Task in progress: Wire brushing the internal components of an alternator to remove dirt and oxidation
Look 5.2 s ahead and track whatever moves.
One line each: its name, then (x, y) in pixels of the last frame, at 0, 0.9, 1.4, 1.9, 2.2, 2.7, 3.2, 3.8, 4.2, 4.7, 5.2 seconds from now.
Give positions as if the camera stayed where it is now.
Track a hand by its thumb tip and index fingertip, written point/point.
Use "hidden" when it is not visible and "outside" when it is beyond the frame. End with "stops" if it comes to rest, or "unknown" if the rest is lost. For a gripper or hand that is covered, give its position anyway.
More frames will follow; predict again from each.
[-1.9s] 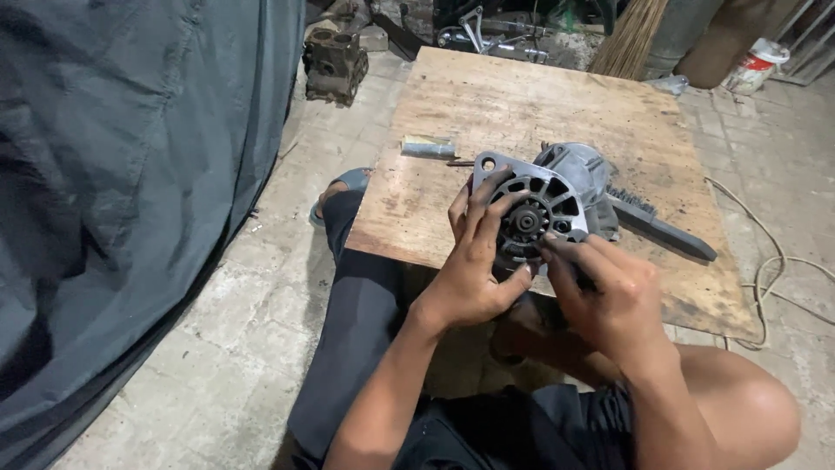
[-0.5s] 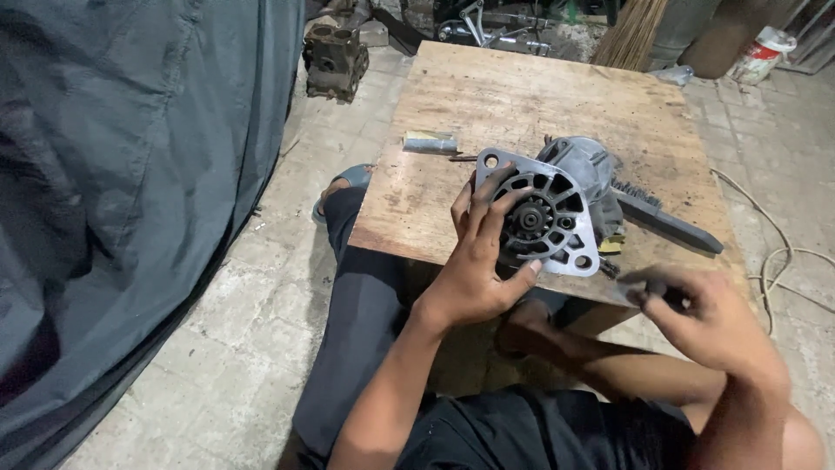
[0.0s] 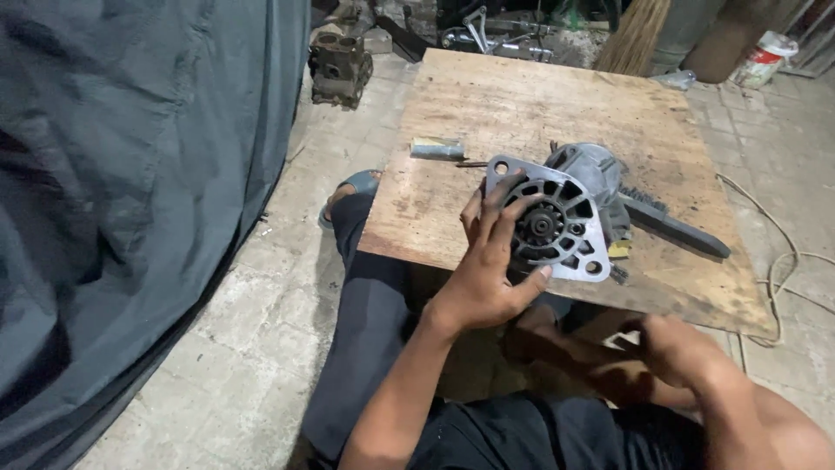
flat metal scraper blade: (626, 339) (693, 380) (704, 375) (638, 212) (623, 207) (611, 223) (604, 196) (608, 191) (607, 190) (619, 197) (625, 194)
right hand: (654, 352)/(644, 355) (716, 391)/(699, 397) (720, 387)/(716, 385) (647, 228)/(637, 202) (615, 217)/(607, 183) (638, 237)/(602, 201) (614, 187)/(618, 190) (604, 191)/(614, 199) (596, 188)/(603, 211) (622, 193)/(620, 195) (625, 186)/(651, 193)

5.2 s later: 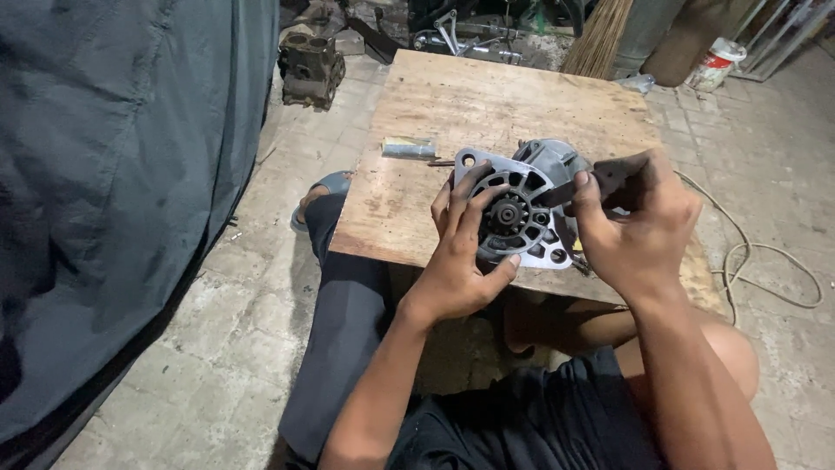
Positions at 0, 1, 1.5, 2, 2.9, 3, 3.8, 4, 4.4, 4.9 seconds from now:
flat metal scraper blade: (584, 183) (591, 181) (581, 185) (582, 185) (582, 183) (577, 184) (573, 195) (567, 194) (552, 210) (564, 203)
left hand: (516, 259)/(506, 186) (517, 261)/(505, 187) (517, 261)/(503, 186) (515, 261)/(504, 185) (515, 259)/(502, 185) (517, 260)/(504, 185) (516, 260)/(504, 186) (518, 258)/(508, 183) (514, 229)/(512, 181) (525, 227)/(519, 199)
right hand: (584, 175)/(608, 181) (593, 167)/(613, 175) (578, 180)/(594, 185) (592, 177)/(616, 185) (590, 177)/(610, 184) (578, 181)/(601, 188) (576, 189)/(594, 184) (566, 185)/(579, 186) (544, 210)/(542, 217) (566, 190)/(571, 203)

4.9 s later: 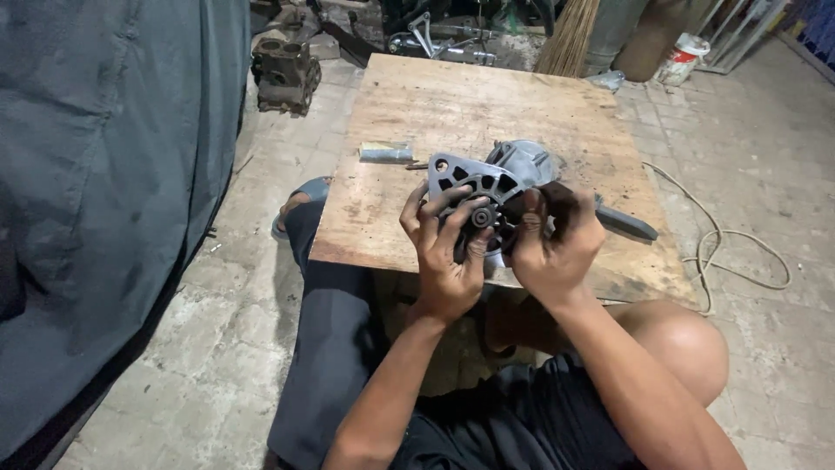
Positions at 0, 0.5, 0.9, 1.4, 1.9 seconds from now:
left hand: (496, 227)/(489, 200) (503, 223)/(482, 212) (508, 221)/(487, 213) (511, 208)/(487, 218) (505, 223)/(493, 210)
right hand: (534, 189)/(540, 202) (530, 189)/(538, 203) (540, 189)/(558, 183) (540, 197)/(558, 194) (528, 231)/(524, 208)

